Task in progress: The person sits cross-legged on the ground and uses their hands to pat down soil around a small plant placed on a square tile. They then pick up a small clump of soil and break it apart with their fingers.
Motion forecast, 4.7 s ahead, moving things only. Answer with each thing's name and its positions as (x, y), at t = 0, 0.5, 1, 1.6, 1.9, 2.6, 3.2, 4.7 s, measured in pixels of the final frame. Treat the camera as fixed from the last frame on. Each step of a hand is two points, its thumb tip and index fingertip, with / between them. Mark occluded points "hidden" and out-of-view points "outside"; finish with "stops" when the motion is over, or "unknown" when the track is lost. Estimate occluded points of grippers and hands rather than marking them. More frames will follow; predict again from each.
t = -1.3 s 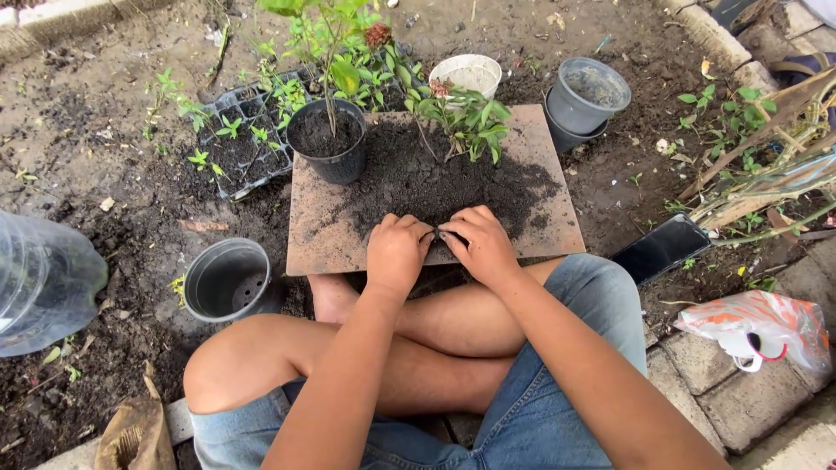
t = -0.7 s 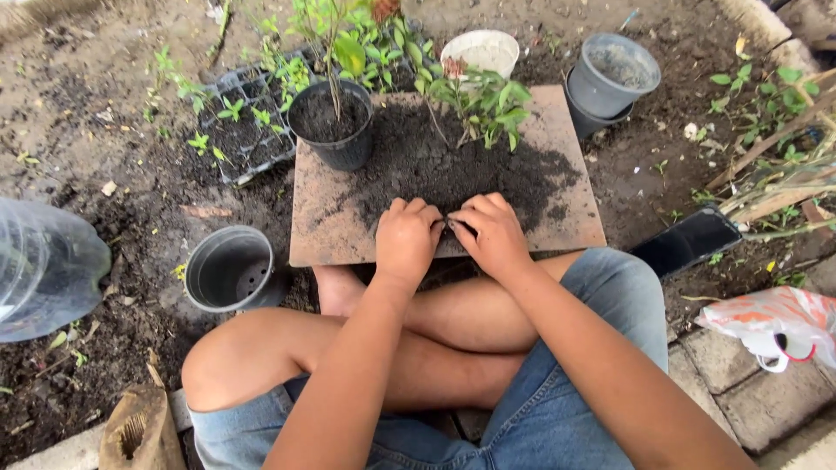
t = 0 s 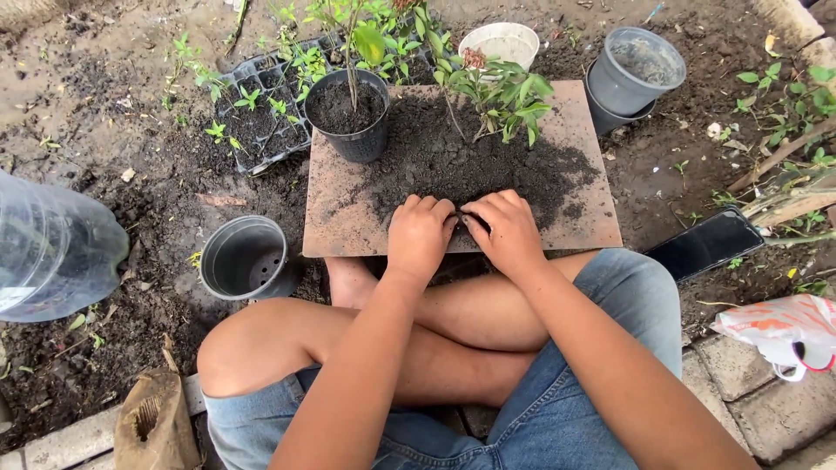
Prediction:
left hand: (452, 218)/(447, 215) (449, 225)/(448, 213) (455, 219)/(458, 193) (461, 219)/(458, 208) (461, 213)/(460, 201) (450, 209)/(452, 196) (458, 213)/(454, 201) (462, 208)/(455, 207)
right hand: (469, 218)/(466, 210) (467, 226)/(465, 211) (473, 219)/(473, 201) (470, 220)/(468, 202) (471, 219)/(469, 206) (470, 214)/(471, 193) (474, 210)/(470, 198) (460, 221)/(461, 201)

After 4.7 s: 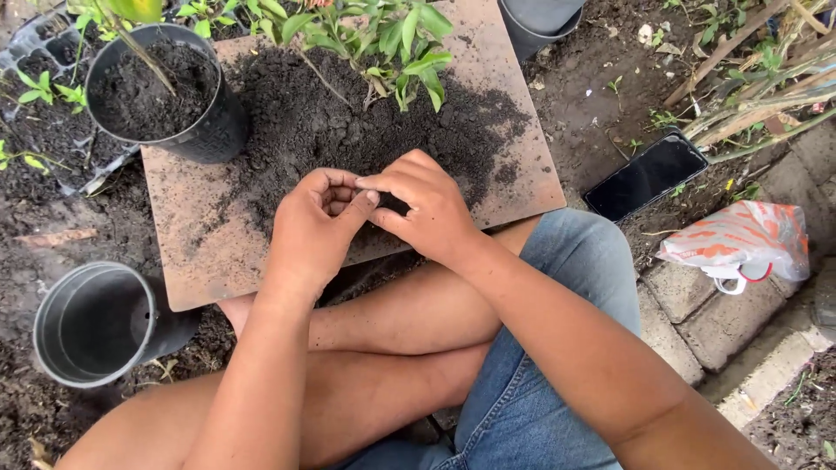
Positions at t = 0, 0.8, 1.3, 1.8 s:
small dark soil clump: (364, 195) (365, 188) (362, 175) (361, 173)
left hand: (364, 192)/(357, 189) (365, 185)/(359, 186) (356, 184)/(352, 177) (350, 184)/(348, 171)
right hand: (367, 208)/(360, 183) (375, 202)/(371, 176) (378, 194)/(371, 161) (375, 191)/(370, 166)

